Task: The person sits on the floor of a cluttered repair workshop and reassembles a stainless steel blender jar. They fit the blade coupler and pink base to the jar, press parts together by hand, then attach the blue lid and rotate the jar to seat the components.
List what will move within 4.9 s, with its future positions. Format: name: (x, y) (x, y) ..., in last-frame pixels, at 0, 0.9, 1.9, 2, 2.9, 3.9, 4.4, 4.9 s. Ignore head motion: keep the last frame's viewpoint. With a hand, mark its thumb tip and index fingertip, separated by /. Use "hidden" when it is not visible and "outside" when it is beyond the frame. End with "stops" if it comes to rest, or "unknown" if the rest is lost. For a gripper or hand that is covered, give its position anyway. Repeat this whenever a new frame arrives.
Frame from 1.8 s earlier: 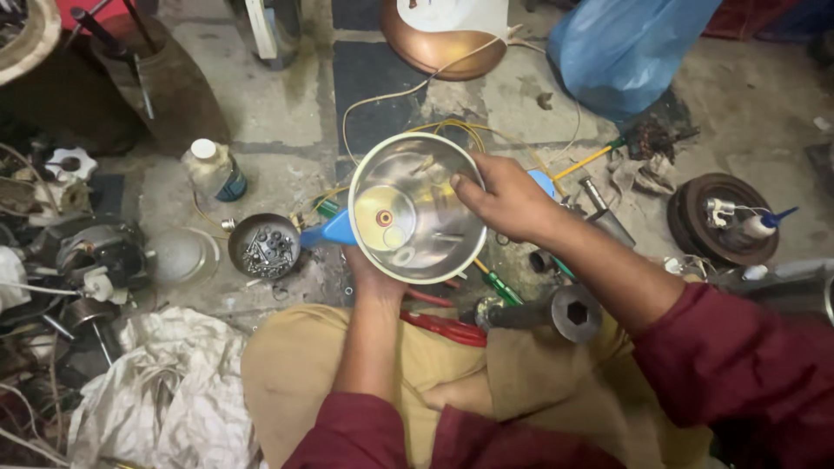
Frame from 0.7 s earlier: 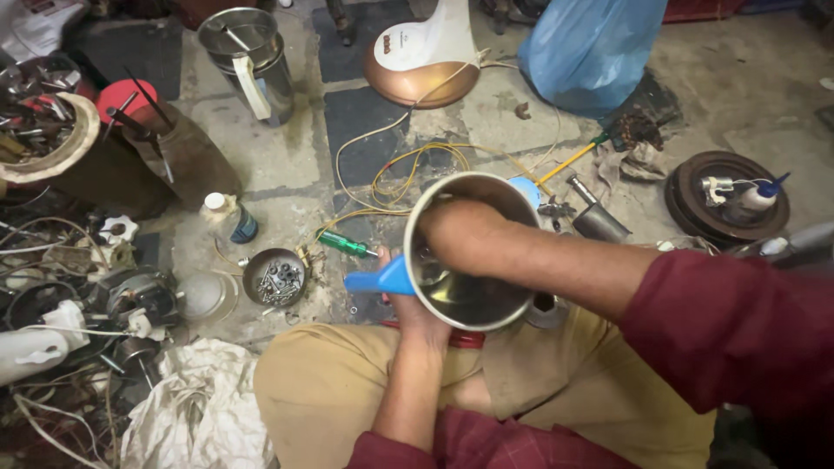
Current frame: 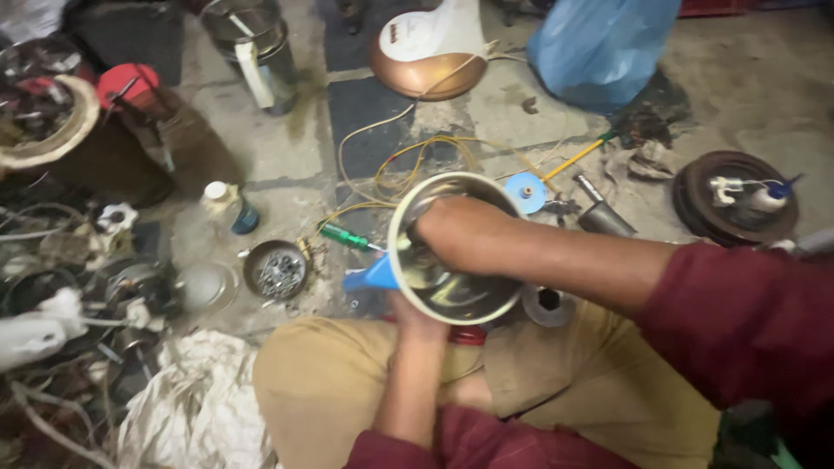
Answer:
steel blender jar with blue handle and pink base: (453, 249) (425, 287) (382, 308) (378, 310) (415, 298) (444, 296) (433, 285) (404, 275)
thin white ring washer: hidden (532, 211) (479, 300) (479, 300) (479, 300) hidden hidden hidden
small metal hex nut: hidden hidden hidden hidden (472, 258) hidden hidden (369, 289)
left hand: (383, 247)/(416, 221) (370, 261)/(411, 234) (361, 279)/(403, 262) (360, 281)/(401, 264) (348, 288)/(389, 265) (345, 299)/(389, 280) (334, 290)/(378, 267) (332, 277)/(367, 261)
right hand: (422, 257)/(412, 246) (533, 207)/(519, 194) (490, 302)/(482, 294) (484, 299)/(477, 288) (475, 256)/(470, 239) (389, 318)/(392, 311) (383, 314)/(393, 291) (375, 298)/(363, 294)

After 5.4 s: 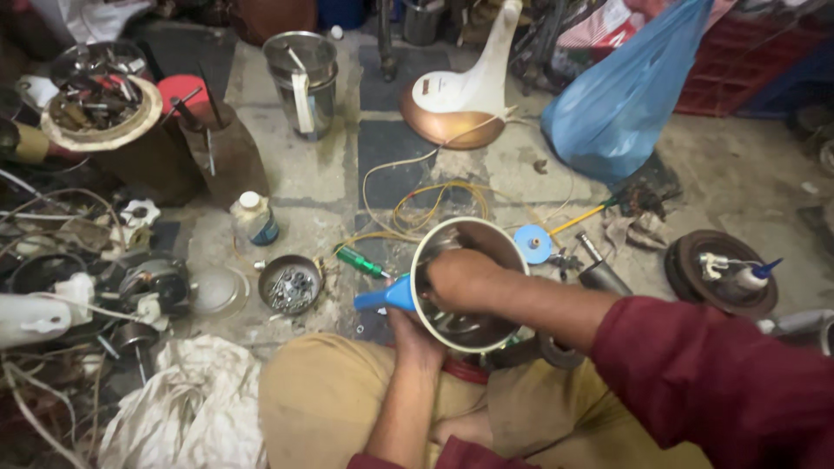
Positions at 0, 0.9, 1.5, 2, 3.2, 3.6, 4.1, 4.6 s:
steel blender jar with blue handle and pink base: (464, 284) (506, 288) (502, 296) (497, 295) (491, 306) (492, 307) (489, 306) (486, 304)
left hand: (382, 279)/(426, 260) (422, 265)/(439, 249) (417, 278)/(435, 266) (411, 279)/(433, 277) (407, 279)/(424, 301) (407, 283)/(431, 287) (406, 286)/(432, 285) (400, 277)/(421, 281)
right hand: (426, 296)/(438, 289) (453, 306)/(456, 310) (464, 308)/(469, 308) (458, 313)/(464, 312) (447, 317)/(455, 313) stops

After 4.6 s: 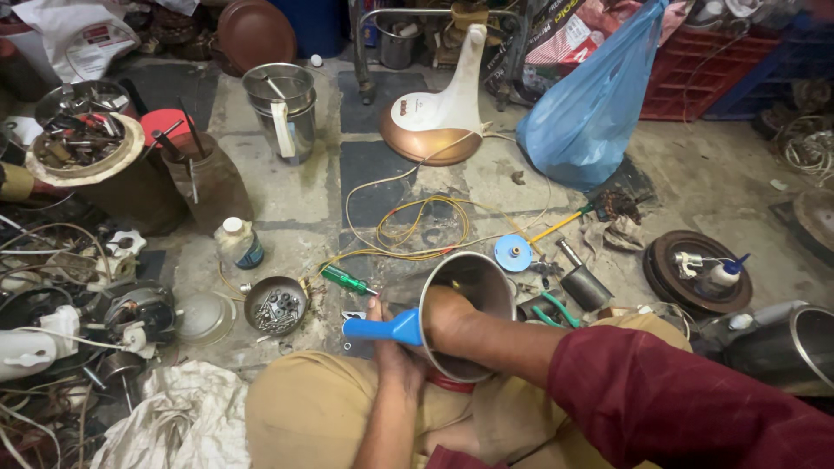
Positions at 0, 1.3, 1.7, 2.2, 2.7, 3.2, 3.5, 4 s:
steel blender jar with blue handle and pink base: (453, 314) (445, 315) (447, 319) (442, 308) (407, 284) (413, 291) (422, 292) (406, 309)
left hand: (367, 292)/(389, 295) (362, 291)/(388, 282) (362, 292)/(386, 282) (355, 291)/(383, 276) (322, 287)/(361, 263) (321, 285)/(350, 263) (337, 287)/(367, 265) (313, 291)/(347, 266)
right hand: (415, 331)/(424, 326) (406, 325)/(416, 319) (406, 330)/(416, 323) (399, 323)/(411, 317) (401, 291)/(401, 286) (391, 311)/(397, 302) (382, 314)/(388, 308) (368, 319)/(373, 316)

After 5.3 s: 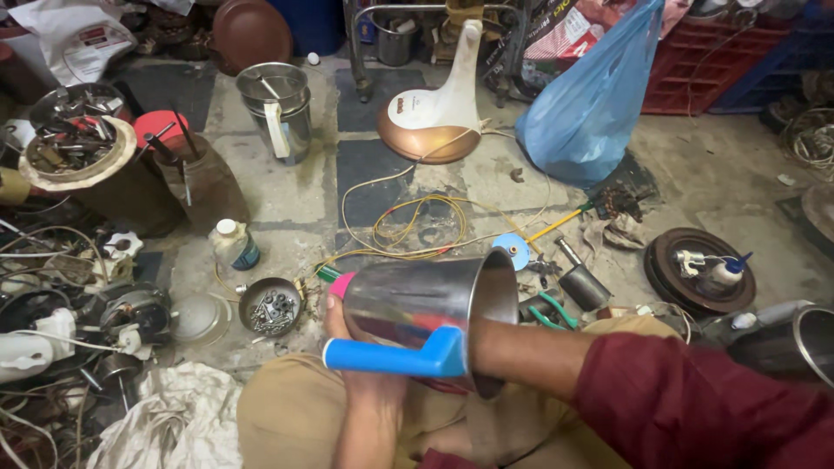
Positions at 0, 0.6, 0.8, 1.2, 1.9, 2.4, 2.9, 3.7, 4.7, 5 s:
steel blender jar with blue handle and pink base: (424, 313) (433, 302) (438, 304) (427, 288) (384, 281) (338, 335) (344, 339) (487, 226) (460, 261) (474, 242)
tall metal hex socket tool: (511, 358) (511, 358) (511, 358) (511, 358) (514, 352) (532, 318) (480, 260) hidden hidden hidden
small metal hex nut: hidden hidden hidden hidden (342, 297) (328, 305) (328, 306) hidden hidden hidden
left hand: (327, 300)/(365, 272) (324, 284)/(370, 256) (334, 284)/(377, 259) (329, 278)/(374, 252) (298, 291)/(341, 265) (294, 314)/(336, 288) (291, 324)/(330, 299) (518, 235)/(481, 191) (449, 301)/(448, 270) (479, 260)/(468, 229)
right hand: (405, 369)/(409, 358) (406, 322)/(412, 311) (413, 340)/(418, 329) (386, 323)/(392, 309) (504, 377)/(494, 340) (489, 326)/(491, 318) (437, 258)/(450, 251) (539, 215)/(534, 196) (471, 259)/(480, 202) (488, 255)/(488, 196)

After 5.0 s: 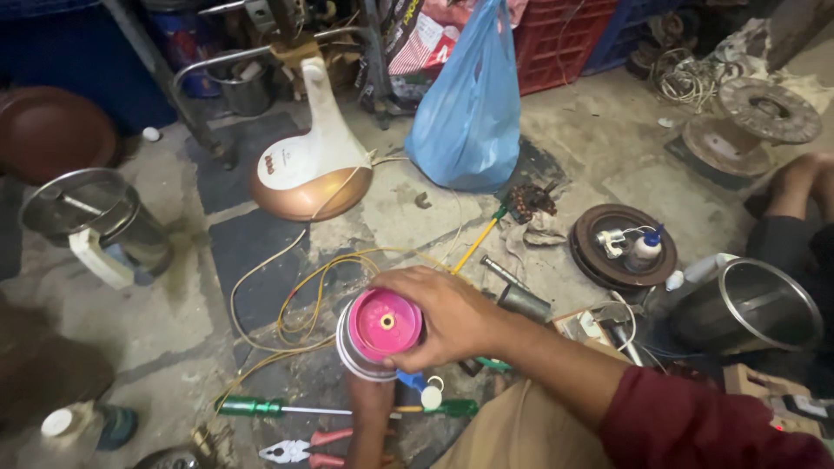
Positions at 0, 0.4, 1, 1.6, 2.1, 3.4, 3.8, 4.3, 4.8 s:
steel blender jar with blue handle and pink base: (382, 334) (434, 398) (435, 412) (427, 437) (438, 390) (421, 410) (422, 468) (427, 454) outside
left hand: (399, 341)/(376, 307) (404, 403)/(383, 373) (437, 453)/(419, 408) (420, 441)/(394, 404) (415, 448)/(399, 412) (422, 438)/(402, 395) (452, 416)/(431, 372) (439, 414)/(419, 370) unknown
right hand: (395, 362)/(375, 285) (531, 433)/(440, 323) outside/(449, 352) outside/(449, 372) (534, 386)/(496, 270) outside/(454, 348) outside/(435, 426) outside/(473, 370) outside/(475, 364)

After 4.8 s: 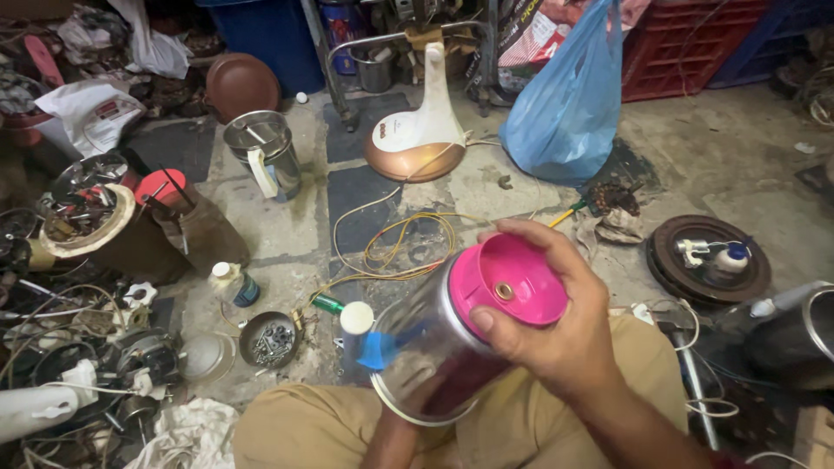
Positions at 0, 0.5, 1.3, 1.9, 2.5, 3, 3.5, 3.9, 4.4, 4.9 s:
steel blender jar with blue handle and pink base: (463, 326) (463, 344) (474, 339) (458, 323) (456, 336) (458, 327) (480, 333) (487, 346) (489, 354) (504, 340)
right hand: (477, 327)/(496, 233) (490, 353)/(488, 249) (500, 359)/(520, 237) (481, 331)/(520, 231) (520, 377)/(523, 234) (502, 339)/(519, 219) (516, 325)/(529, 237) (560, 369)/(525, 246) (591, 398)/(534, 251) (565, 352)/(574, 230)

